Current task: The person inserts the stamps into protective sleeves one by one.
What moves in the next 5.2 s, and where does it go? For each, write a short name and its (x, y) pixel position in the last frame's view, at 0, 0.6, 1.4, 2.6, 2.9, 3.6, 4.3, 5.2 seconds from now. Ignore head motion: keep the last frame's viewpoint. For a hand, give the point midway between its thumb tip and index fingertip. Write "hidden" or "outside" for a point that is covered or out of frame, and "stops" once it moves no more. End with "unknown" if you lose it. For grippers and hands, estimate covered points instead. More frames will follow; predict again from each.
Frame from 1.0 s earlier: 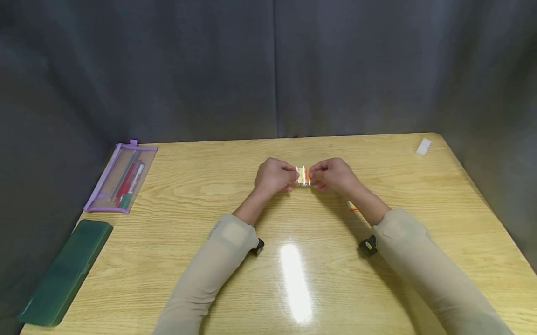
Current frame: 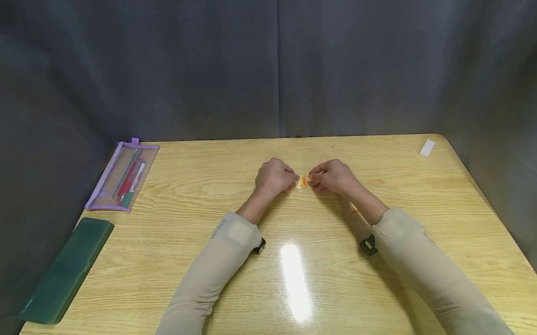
yellow-orange stamp: (355, 209) (355, 209) (355, 209) (356, 207) (356, 208) (358, 209) (349, 183) (325, 178)
clear plastic sleeve: hidden hidden (342, 193) hidden hidden hidden (293, 172) (288, 175)
left hand: (296, 177) (312, 169) (328, 179) (346, 185) (347, 187) (338, 186) (303, 176) (288, 181)
right hand: (309, 176) (324, 170) (356, 189) (352, 203) (352, 206) (355, 207) (344, 182) (323, 176)

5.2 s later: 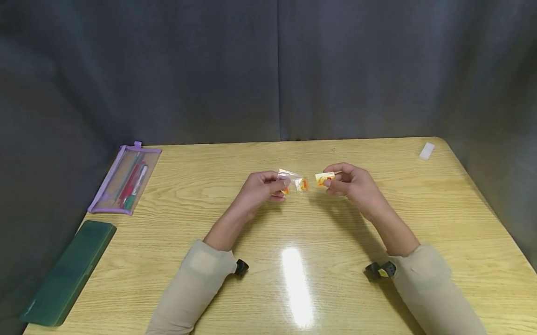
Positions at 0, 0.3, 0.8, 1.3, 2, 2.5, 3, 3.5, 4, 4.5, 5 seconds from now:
yellow-orange stamp: (325, 180) (324, 180) (320, 176) (319, 175) (319, 173) (317, 174) (318, 175) (314, 181) stops
clear plastic sleeve: (289, 177) (292, 177) (294, 181) (296, 181) (297, 179) (298, 179) (299, 180) stops
right hand: (323, 178) (321, 178) (320, 174) (317, 174) (318, 174) (316, 175) (317, 175) (315, 182) stops

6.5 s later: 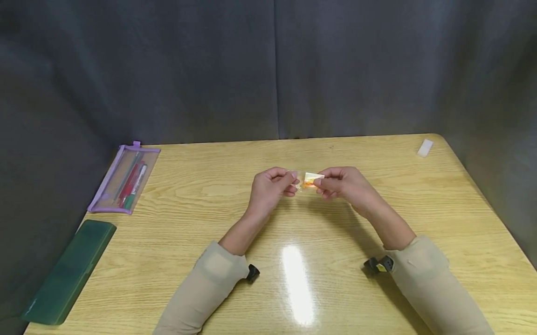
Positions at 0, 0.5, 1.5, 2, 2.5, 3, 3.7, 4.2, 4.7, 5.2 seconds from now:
yellow-orange stamp: (313, 181) (314, 177) (313, 169) (317, 166) (315, 167) (313, 170) (316, 168) stops
right hand: (314, 182) (315, 178) (312, 169) (314, 166) (313, 167) (313, 171) stops

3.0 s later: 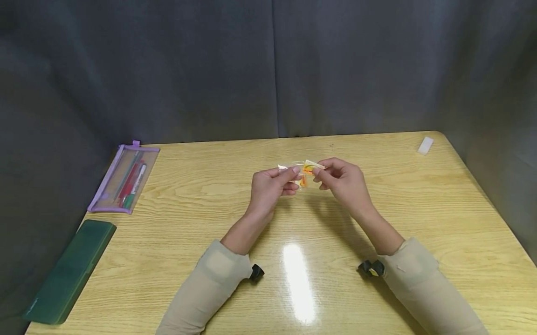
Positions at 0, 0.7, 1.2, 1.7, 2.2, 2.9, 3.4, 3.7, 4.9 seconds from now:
yellow-orange stamp: (313, 168) (316, 167) (318, 168) (317, 169) (318, 167) (316, 170) (315, 172) (313, 172) (306, 179)
clear plastic sleeve: (292, 171) (293, 171) (295, 173) (295, 173) (296, 174) (296, 174) (293, 175) (295, 176) (301, 178)

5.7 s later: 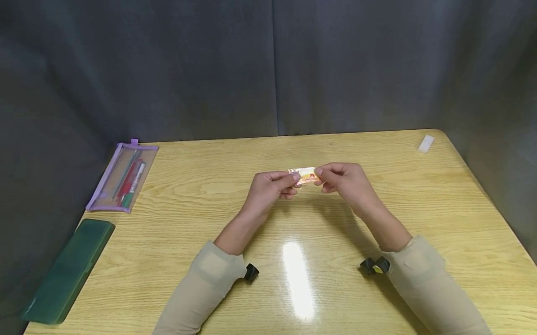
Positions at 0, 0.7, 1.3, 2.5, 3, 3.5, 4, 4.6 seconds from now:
yellow-orange stamp: (307, 176) (305, 175) (304, 177) (307, 177) (318, 177) (322, 165) (319, 170) (321, 174)
clear plastic sleeve: (303, 176) (303, 175) (303, 177) (306, 177) (317, 177) (322, 165) (319, 170) (321, 174)
left hand: (299, 175) (297, 174) (299, 177) (300, 177) (307, 172) (310, 166) (311, 170) (311, 171)
right hand: (313, 173) (312, 174) (311, 175) (314, 174) (322, 169) (324, 164) (321, 167) (323, 170)

